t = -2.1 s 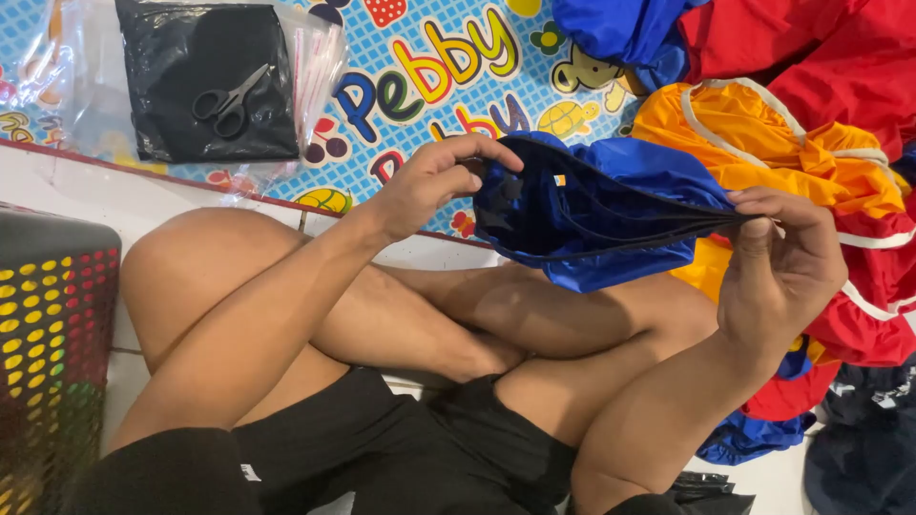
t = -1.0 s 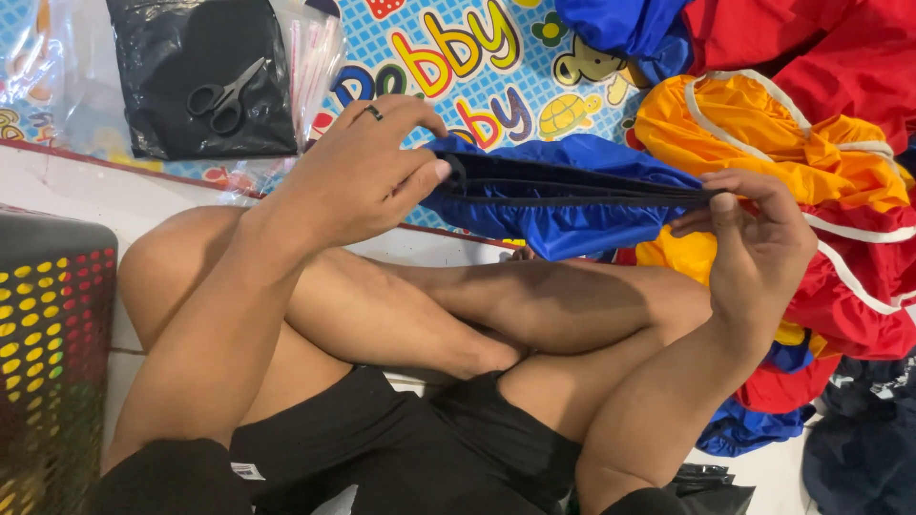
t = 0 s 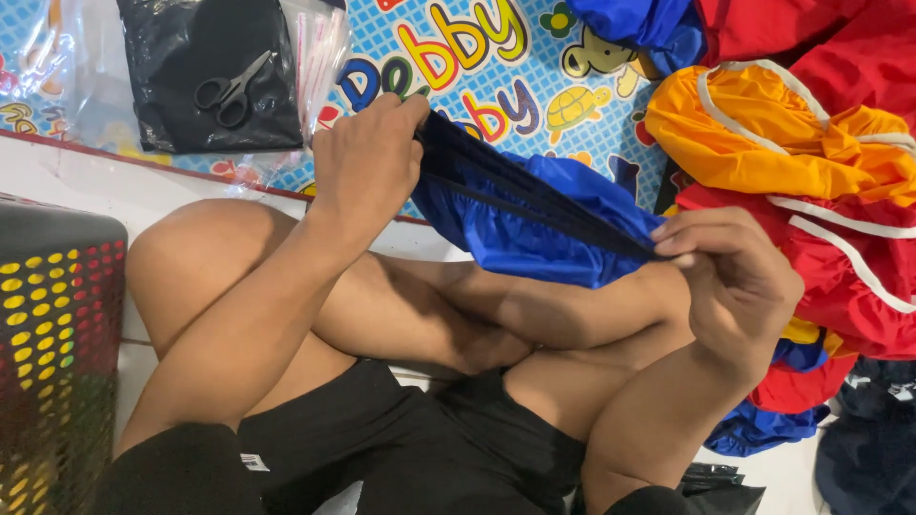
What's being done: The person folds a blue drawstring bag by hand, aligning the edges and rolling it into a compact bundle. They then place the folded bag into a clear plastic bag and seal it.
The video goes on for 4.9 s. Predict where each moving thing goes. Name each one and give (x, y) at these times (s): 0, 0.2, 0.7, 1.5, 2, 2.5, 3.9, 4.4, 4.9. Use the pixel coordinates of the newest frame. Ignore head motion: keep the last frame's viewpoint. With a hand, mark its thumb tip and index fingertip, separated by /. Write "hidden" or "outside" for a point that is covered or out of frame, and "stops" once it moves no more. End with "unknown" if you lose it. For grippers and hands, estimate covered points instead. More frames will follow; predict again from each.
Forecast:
blue fabric bag with black elastic trim: (537, 212) (549, 194) (596, 219) (562, 203) (542, 174) (517, 133) (463, 65) (499, 41) (465, 80)
left hand: (405, 140)/(411, 121) (425, 172)/(395, 168) (432, 222)/(446, 205) (454, 247)/(428, 246) (383, 144)/(388, 133) (407, 86)/(402, 82) (362, 84)/(369, 91) (398, 67)/(392, 36) (375, 90)/(375, 70)
right hand: (676, 253)/(679, 248) (688, 241)/(697, 239) (758, 223)/(763, 219) (743, 193)/(739, 183) (723, 185)/(731, 175) (670, 149)/(668, 141) (549, 160)/(567, 160) (580, 150)/(597, 152) (520, 182)/(531, 182)

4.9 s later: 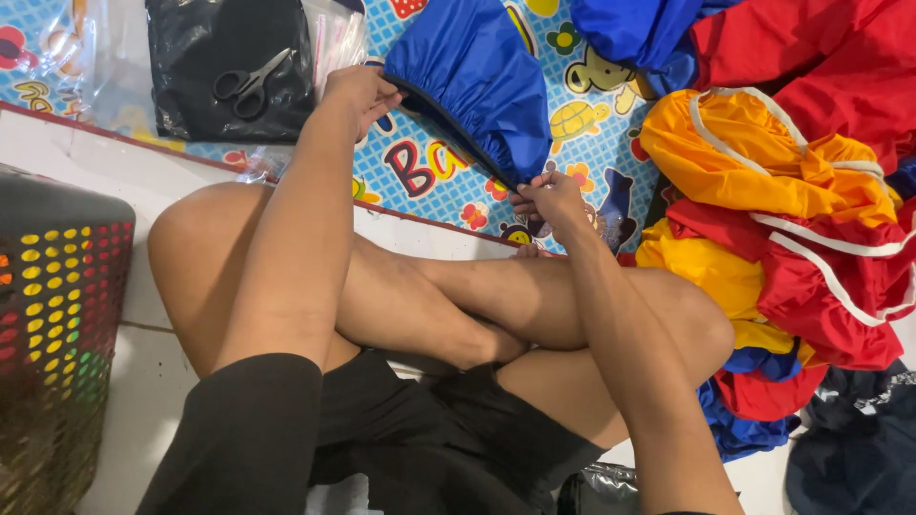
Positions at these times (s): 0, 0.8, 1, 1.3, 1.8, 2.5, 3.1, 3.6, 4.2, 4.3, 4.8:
blue fabric bag with black elastic trim: (475, 86) (473, 73) (483, 76) (492, 74) (509, 103) (502, 97) (502, 105) (507, 107) (505, 98) (507, 96) (514, 103)
left hand: (389, 90)/(390, 72) (411, 82)/(405, 95) (418, 75)/(418, 89) (446, 95)/(441, 102) (455, 133)/(474, 110) (496, 191)/(459, 157) (470, 153)/(451, 167) (480, 149)/(456, 154) (460, 143)/(455, 141) (451, 154)/(447, 159) (444, 164)/(434, 165)
right hand: (522, 185)/(533, 187) (470, 158)/(471, 139) (477, 161)/(472, 140) (468, 153)/(470, 139) (544, 175)/(539, 182) (494, 149)/(479, 118) (516, 187)/(534, 174) (482, 214)/(482, 206) (469, 207)/(477, 213) (469, 207)/(478, 211) (465, 212)/(467, 189)

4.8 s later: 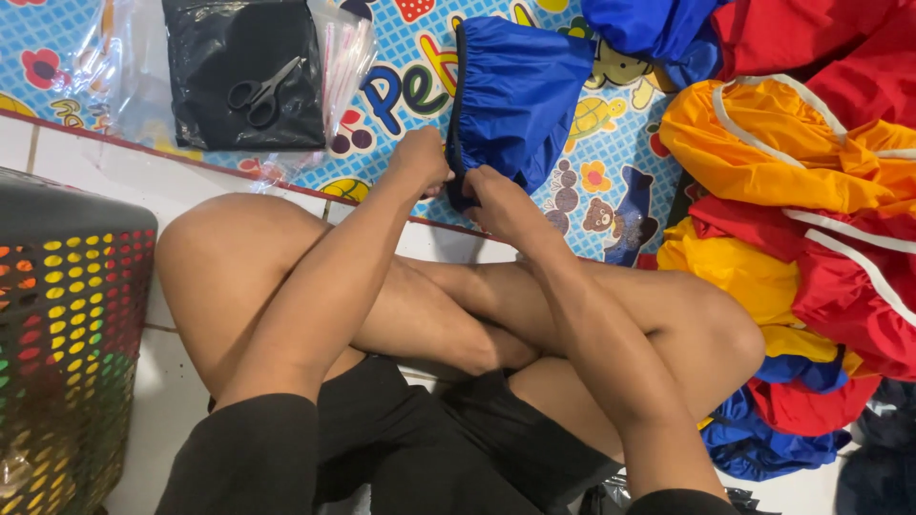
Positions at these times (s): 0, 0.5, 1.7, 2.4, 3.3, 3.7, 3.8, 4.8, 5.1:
blue fabric bag with black elastic trim: (515, 103) (515, 96) (516, 104) (481, 126) (487, 128) (519, 109) (519, 106) (525, 90) (521, 87)
left hand: (448, 168)/(438, 170) (446, 158)/(445, 170) (453, 186)/(447, 191) (390, 161)/(387, 160) (388, 162)/(387, 167) (429, 170)/(426, 180) (432, 171)/(426, 178) (441, 137)/(444, 136) (446, 140)/(442, 135)
right hand: (470, 217)/(470, 194) (472, 196)/(471, 190) (469, 201)/(464, 196) (611, 112)/(599, 117) (607, 107)/(593, 126) (583, 114)/(589, 120) (547, 109)/(555, 114) (454, 159)/(459, 140) (457, 147)/(453, 134)

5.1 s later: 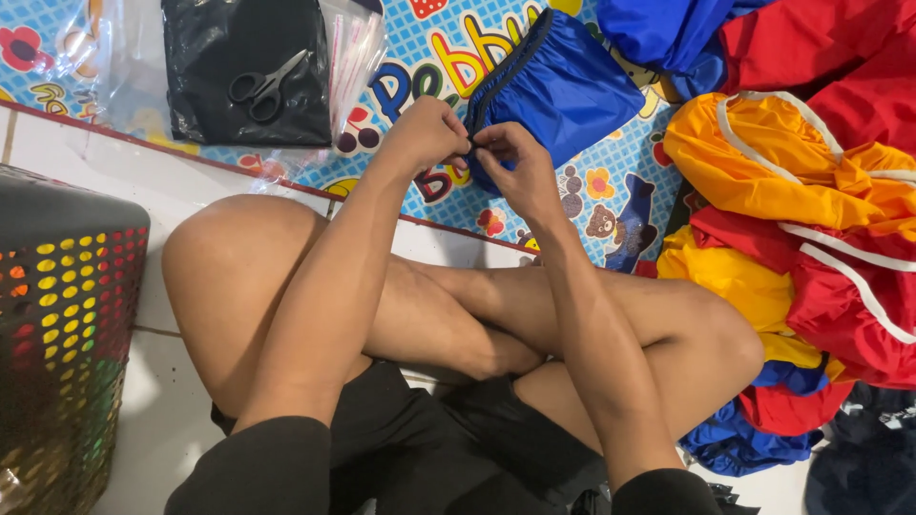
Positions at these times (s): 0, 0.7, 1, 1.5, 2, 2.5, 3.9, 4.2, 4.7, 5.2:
blue fabric bag with black elastic trim: (551, 97) (554, 102) (552, 101) (510, 148) (496, 165) (534, 131) (576, 117) (564, 136) (586, 184) (510, 103)
left hand: (468, 145)/(463, 139) (461, 153)/(470, 147) (468, 158)/(470, 147) (415, 156)/(409, 148) (386, 97)/(408, 97) (421, 70)/(432, 61) (454, 63)/(477, 43) (442, 61)/(461, 57) (455, 137)/(469, 136) (405, 119)/(403, 104)
right hand: (479, 153)/(477, 140) (484, 156)/(482, 150) (479, 155)/(475, 151) (560, 84)/(533, 60) (573, 139)/(587, 138) (646, 126)/(644, 119) (682, 185)/(683, 169) (679, 158)/(683, 142) (715, 139)/(703, 116) (566, 37)/(555, 35)

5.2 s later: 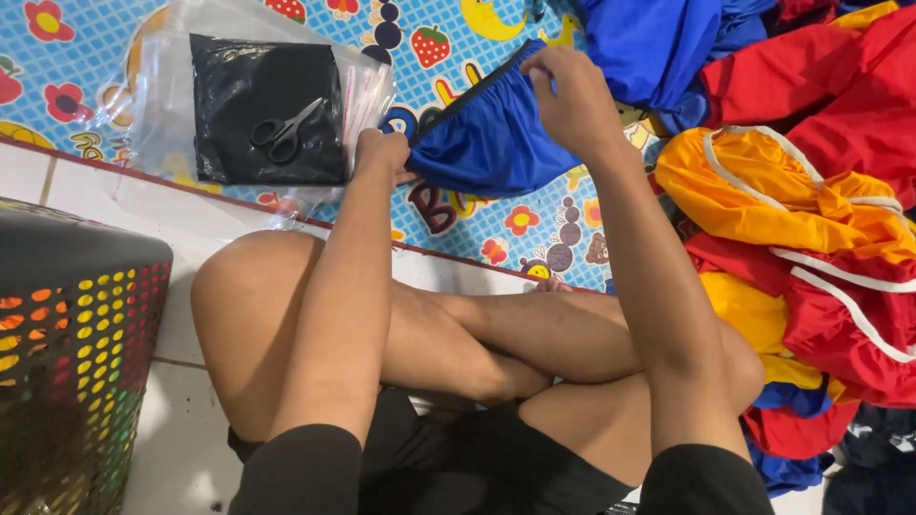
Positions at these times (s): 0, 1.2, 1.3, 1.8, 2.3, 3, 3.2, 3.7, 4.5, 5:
blue fabric bag with black elastic trim: (494, 132) (498, 155) (497, 160) (492, 169) (492, 164) stops
left hand: (399, 150)/(396, 138) (495, 144)/(485, 99) (494, 153)/(484, 108) (517, 185)/(488, 117) (517, 199)/(490, 117) (518, 198)/(487, 113) (519, 200)/(489, 115) (524, 195)/(498, 122) (520, 192)/(507, 122) (519, 186)/(503, 122)
right hand: (538, 72)/(529, 71) (567, 119)/(566, 133) (569, 117)/(565, 131) (572, 111)/(577, 109) (513, 130)/(524, 118) (600, 113)/(617, 100) (529, 123)/(517, 105) (452, 84)/(457, 87) (533, 150)/(535, 150) (545, 205)/(556, 191)

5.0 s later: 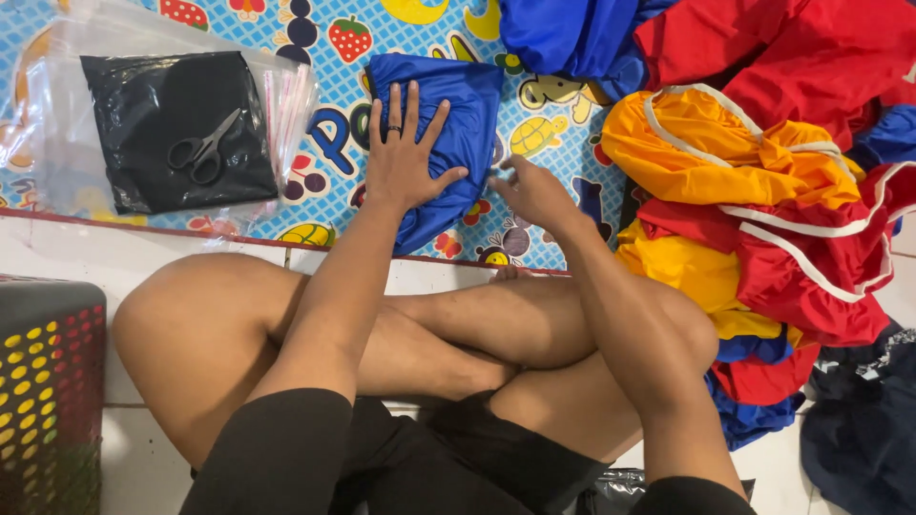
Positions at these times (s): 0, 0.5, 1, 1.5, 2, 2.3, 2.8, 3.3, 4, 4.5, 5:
left hand: (466, 168)/(442, 102) (464, 164)/(442, 99) (464, 165)/(443, 100) (460, 155)/(440, 98) (378, 132)/(378, 137) (366, 212)/(375, 211) (376, 225)/(394, 190) (382, 230)/(406, 201) (402, 191)/(394, 195) (370, 149)/(371, 151) (369, 158)/(372, 152)
right hand: (494, 184)/(505, 168) (567, 229)/(576, 228) (539, 241)/(539, 242) (462, 215)/(451, 194) (423, 239)/(412, 217) (419, 255)/(408, 241) (429, 212)/(407, 196) (407, 209)/(379, 189) (408, 217)/(396, 185) (406, 208)/(392, 173) (403, 210)/(381, 179)

